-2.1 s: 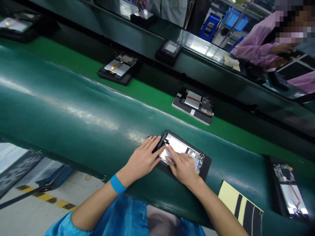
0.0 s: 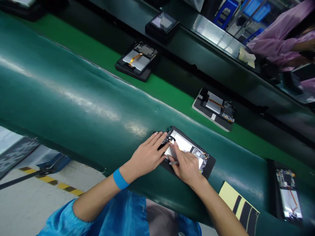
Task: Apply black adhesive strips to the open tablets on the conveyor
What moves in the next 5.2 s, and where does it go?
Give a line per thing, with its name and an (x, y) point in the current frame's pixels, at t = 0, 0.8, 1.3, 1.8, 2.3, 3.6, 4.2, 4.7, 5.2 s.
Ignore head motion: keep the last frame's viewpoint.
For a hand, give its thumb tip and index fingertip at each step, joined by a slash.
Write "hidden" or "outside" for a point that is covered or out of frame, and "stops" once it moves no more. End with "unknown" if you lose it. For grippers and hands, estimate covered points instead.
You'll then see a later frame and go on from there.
small thin metal pick: (174, 163) (175, 162) (173, 164) (174, 161) hidden hidden hidden (174, 139) (174, 137)
left hand: (166, 155)/(170, 143) (166, 155)/(170, 143) (166, 155)/(169, 143) (164, 154)/(168, 143) (164, 154)/(169, 142) (164, 155)/(170, 143) (163, 154)/(169, 143) (159, 152)/(164, 143) (160, 154)/(166, 145)
right hand: (171, 157)/(177, 141) (172, 156)/(177, 141) (172, 157)/(175, 140) (174, 156)/(177, 141) (175, 156)/(175, 141) (177, 149)/(177, 131) (174, 138)/(174, 121) (171, 141)/(171, 142) (171, 139)/(171, 141)

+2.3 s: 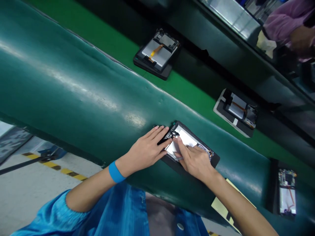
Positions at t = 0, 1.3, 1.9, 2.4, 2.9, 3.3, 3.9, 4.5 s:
small thin metal pick: hidden hidden hidden (178, 135) (177, 132) (176, 133) (177, 130) (177, 167)
left hand: (167, 150)/(173, 138) (166, 150)/(174, 138) (166, 149)/(173, 138) (161, 148)/(167, 139) (163, 150)/(169, 140) (163, 150)/(169, 140) (166, 150)/(172, 137) (162, 139)/(169, 127)
right hand: (178, 152)/(180, 138) (181, 145)/(182, 126) (178, 133)/(179, 115) (175, 136)/(174, 137) (174, 135)/(174, 136) (174, 136)/(173, 137) (176, 132)/(175, 128) (172, 174)/(177, 150)

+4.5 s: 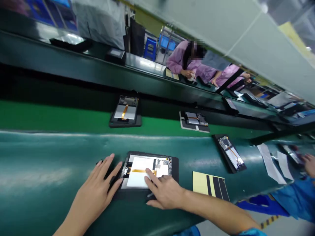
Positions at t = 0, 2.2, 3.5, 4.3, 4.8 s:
open tablet on black foam tray: (126, 110) (147, 130) (143, 173) (144, 176) (144, 176)
small thin metal pick: (151, 195) (172, 139) hidden hidden (128, 185)
left hand: (120, 179)/(122, 163) (99, 211)/(116, 185) (110, 177)/(111, 171) (117, 177)/(117, 176) (110, 186)/(114, 179)
right hand: (148, 207)/(145, 178) (160, 137)/(167, 143) (170, 166)/(171, 162) (128, 176)/(126, 175) (126, 180)/(125, 181)

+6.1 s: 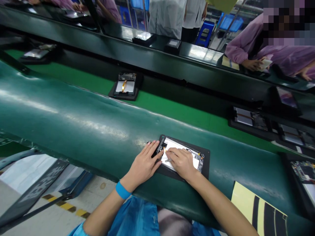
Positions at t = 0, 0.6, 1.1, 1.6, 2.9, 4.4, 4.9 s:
small thin metal pick: (169, 161) hidden hidden hidden (163, 159) (176, 146) (175, 147)
left hand: (160, 160)/(164, 151) (160, 160)/(165, 151) (161, 161)/(165, 152) (161, 161)/(165, 151) (162, 172)/(165, 177) (156, 161)/(160, 152) (160, 163)/(164, 154)
right hand: (168, 154)/(167, 155) (168, 158)/(166, 152) (168, 164)/(166, 152) (166, 149)/(167, 149) (155, 164)/(156, 166) (170, 145)/(171, 149) (170, 147)/(171, 150)

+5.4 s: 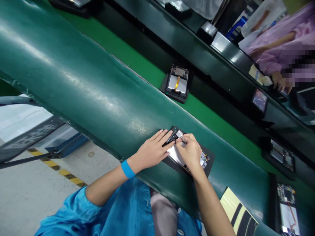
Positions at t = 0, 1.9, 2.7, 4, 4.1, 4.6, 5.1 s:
open tablet on black foam tray: (178, 82) (178, 82) (192, 101) (190, 149) (191, 156) (196, 159) (196, 159)
small thin metal pick: (184, 141) hidden hidden hidden hidden (181, 168) (186, 166)
left hand: (169, 153)/(175, 141) (171, 106)/(169, 103) (180, 99)/(181, 100) (175, 137)/(173, 134) (177, 139)/(176, 138) (173, 141)/(173, 138) (172, 137)/(174, 137)
right hand: (179, 139)/(178, 142) (214, 128)/(219, 123) (206, 109)/(205, 109) (210, 167)/(224, 158) (210, 175)/(225, 165) (182, 159)/(180, 145) (183, 157)/(192, 143)

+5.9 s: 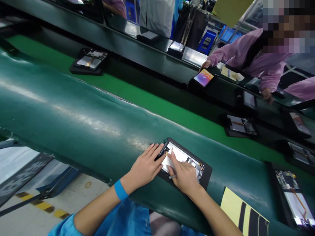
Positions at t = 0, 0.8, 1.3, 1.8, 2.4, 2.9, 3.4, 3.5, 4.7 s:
small thin metal pick: (173, 176) (172, 177) (172, 178) (172, 177) (178, 167) (173, 154) (174, 154) (174, 155) (175, 186)
left hand: (161, 164)/(167, 154) (165, 165)/(167, 153) (164, 166)/(166, 154) (161, 165)/(165, 154) (161, 166)/(167, 155) (157, 164)/(161, 155) (158, 165)/(163, 155) (158, 164)/(163, 155) (159, 157)/(162, 145)
right hand: (170, 166)/(171, 151) (169, 166)/(171, 151) (169, 167)/(171, 151) (170, 166)/(169, 151) (174, 161)/(171, 149) (168, 153)/(166, 154) (168, 153)/(166, 155) (168, 153)/(166, 155) (170, 183)/(169, 172)

